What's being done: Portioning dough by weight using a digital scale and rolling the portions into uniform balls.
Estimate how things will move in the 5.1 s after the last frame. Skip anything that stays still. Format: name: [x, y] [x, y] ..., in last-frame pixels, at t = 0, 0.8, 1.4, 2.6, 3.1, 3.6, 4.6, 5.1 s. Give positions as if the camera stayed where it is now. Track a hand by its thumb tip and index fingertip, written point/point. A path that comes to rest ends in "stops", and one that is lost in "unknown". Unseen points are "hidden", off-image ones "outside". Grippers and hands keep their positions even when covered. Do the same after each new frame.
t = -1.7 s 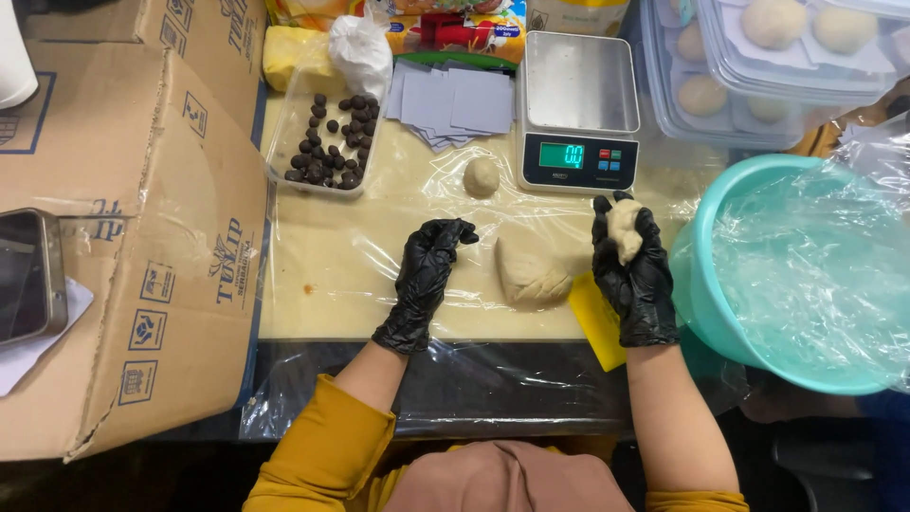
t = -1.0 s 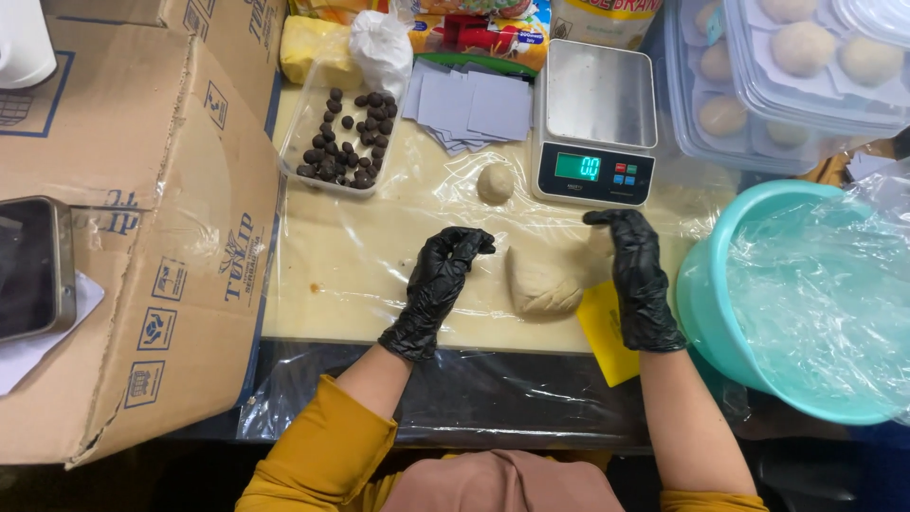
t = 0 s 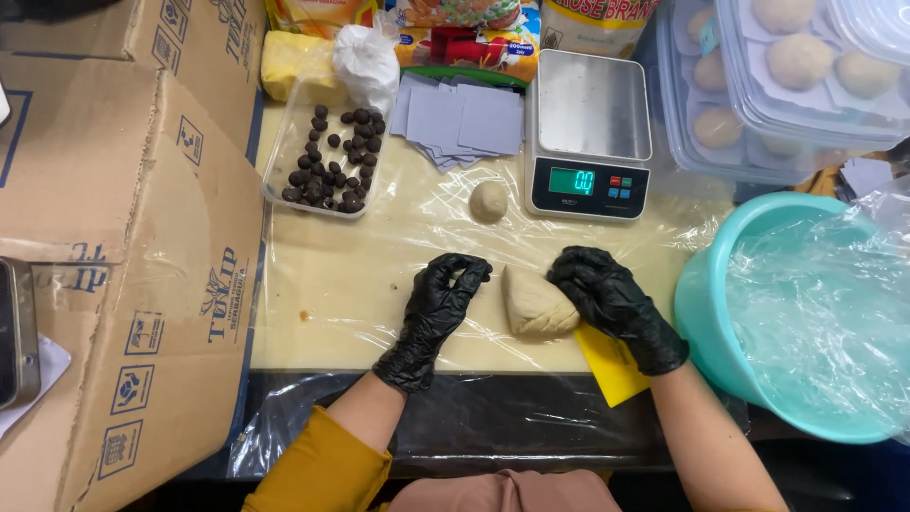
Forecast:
pale dough ball: hidden hidden [581, 249] [568, 260] [579, 275] [588, 262] [575, 257] [580, 274]
right hand: [559, 283]/[554, 278] [556, 280]/[551, 272] [558, 247]/[561, 240] [545, 257]/[547, 250] [554, 276]/[555, 269] [567, 264]/[569, 256] [551, 256]/[553, 249] [554, 274]/[554, 265]

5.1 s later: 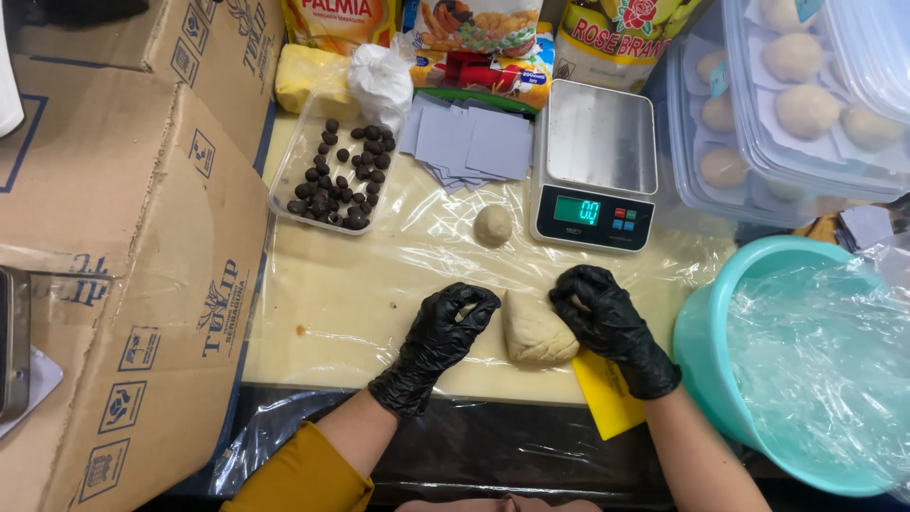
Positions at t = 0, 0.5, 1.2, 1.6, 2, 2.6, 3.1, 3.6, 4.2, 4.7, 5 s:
pale dough ball: [580, 303] [590, 299] hidden hidden hidden [590, 277] [574, 287] [580, 306] [594, 280] [593, 293] [482, 243]
right hand: [554, 301]/[555, 293] [567, 299]/[569, 291] [548, 295]/[548, 290] [550, 299]/[555, 289] [549, 301]/[551, 290] [569, 274]/[572, 268] [548, 284]/[550, 277] [554, 306]/[558, 295] [574, 277]/[577, 268] [581, 301]/[579, 276] [455, 267]/[452, 227]

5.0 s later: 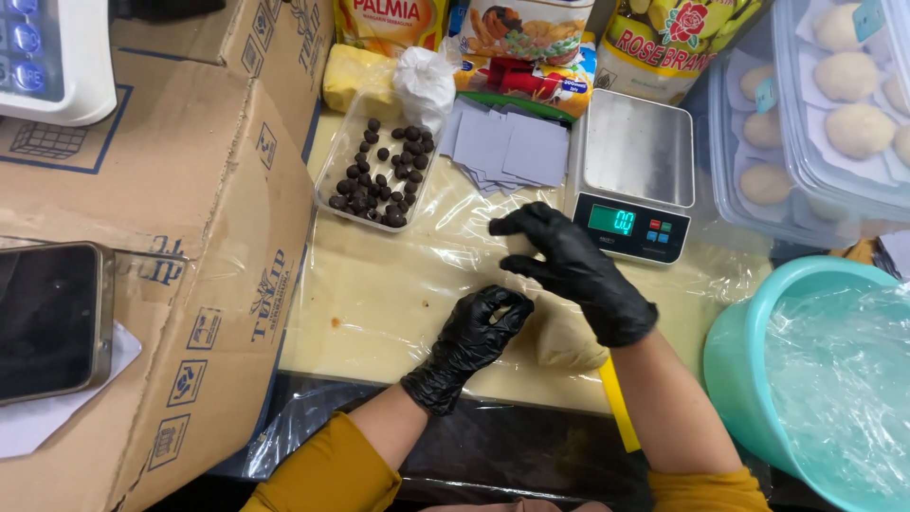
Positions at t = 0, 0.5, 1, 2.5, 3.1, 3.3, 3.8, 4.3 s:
pale dough ball: [520, 246] [485, 230] stops
yellow plastic dough scraper: [620, 401] [620, 401] [634, 385] [616, 356] [572, 335] [560, 322] [550, 295] [558, 303]
left hand: [532, 306]/[527, 300] [525, 296]/[521, 292] [513, 297]/[523, 300] [527, 307]/[522, 301] stops
right hand: [492, 268]/[491, 229] [549, 260]/[542, 228] [601, 410]/[666, 342] [621, 336]/[640, 300] [569, 326]/[584, 291] [549, 326]/[569, 304] [539, 317]/[555, 300] [543, 302]/[565, 293]

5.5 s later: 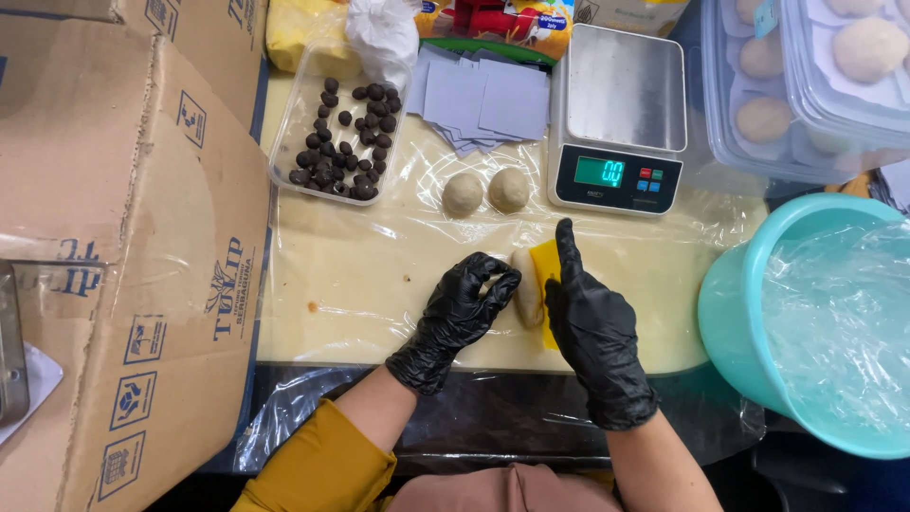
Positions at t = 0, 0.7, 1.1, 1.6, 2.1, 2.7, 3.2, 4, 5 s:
yellow plastic dough scraper: [549, 286] [549, 277] [547, 271] [595, 267] [665, 299] [639, 300] stops
small dough portion: [526, 289] [526, 289] [526, 289] [526, 289] [526, 289] [525, 296] [527, 310] [663, 104] [636, 95]
right hand: [538, 287]/[557, 258] [539, 270]/[559, 239] [539, 261]/[556, 228] [592, 253]/[634, 199] [673, 285]/[708, 232] [524, 337]/[517, 257] [534, 330]/[523, 290] [641, 121]/[686, 56] [638, 107]/[662, 90]

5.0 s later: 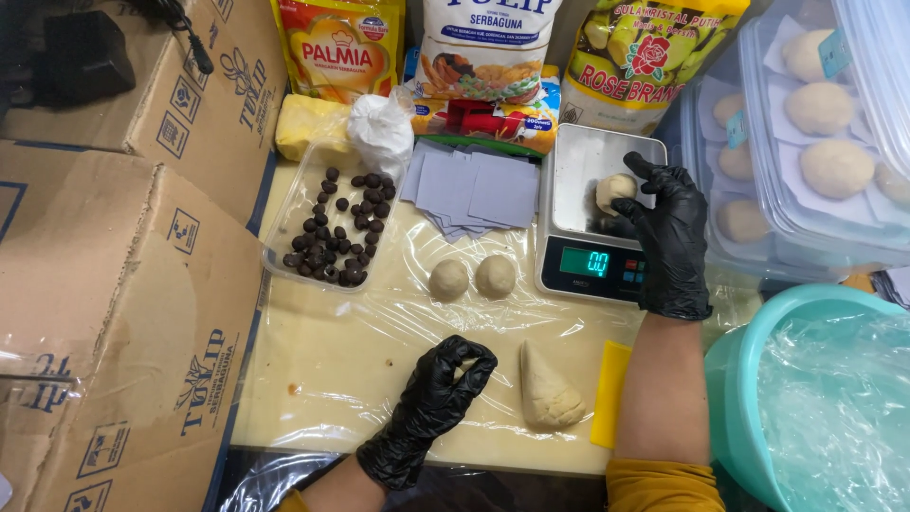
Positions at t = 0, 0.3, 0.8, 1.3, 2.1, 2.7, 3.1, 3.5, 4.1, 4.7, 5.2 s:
small dough portion: [614, 193] [612, 194] [612, 194] [612, 194] [612, 194] [611, 191] [663, 228] hidden hidden hidden hidden
left hand: [485, 361]/[489, 355] [484, 362]/[488, 355] [484, 361]/[488, 355] [483, 362]/[489, 356] [483, 362]/[489, 356] [484, 361]/[487, 357] [482, 361]/[485, 355] [424, 323]/[429, 322] [418, 316]/[426, 314] [431, 323]/[430, 321] [428, 314]/[427, 314]
right hand: [617, 203]/[638, 190] [617, 204]/[633, 167] [614, 205]/[631, 160] [609, 206]/[630, 157] [590, 213]/[626, 153] [600, 185]/[604, 165] [702, 208]/[681, 186] [455, 396]/[457, 384] [438, 423]/[427, 387] [462, 396]/[466, 376] [429, 396]/[433, 363]

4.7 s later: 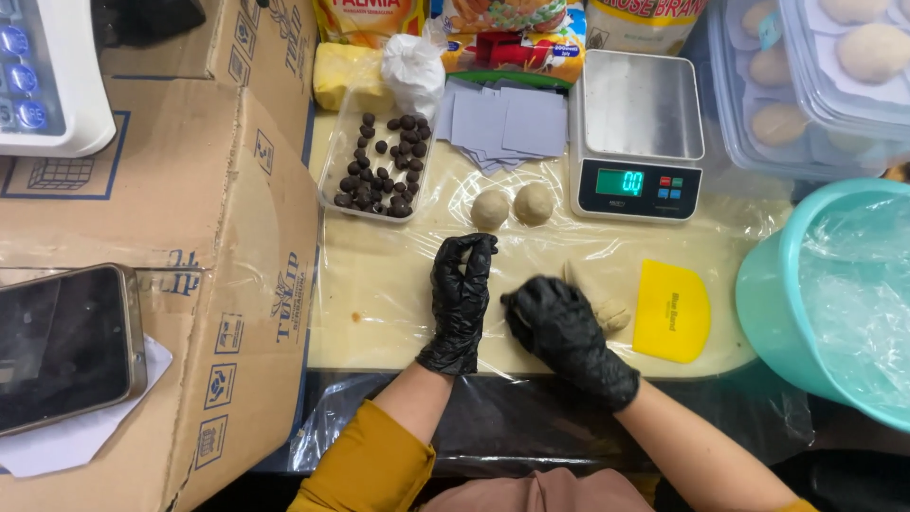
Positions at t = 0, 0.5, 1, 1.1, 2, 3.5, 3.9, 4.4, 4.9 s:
right hand: [511, 321]/[513, 302] [478, 327]/[479, 296] [484, 327]/[483, 301] [504, 325]/[501, 304] [487, 285]/[495, 264] [502, 312]/[509, 288] [504, 313]/[509, 286] [488, 296]/[492, 268] [476, 310]/[477, 280]

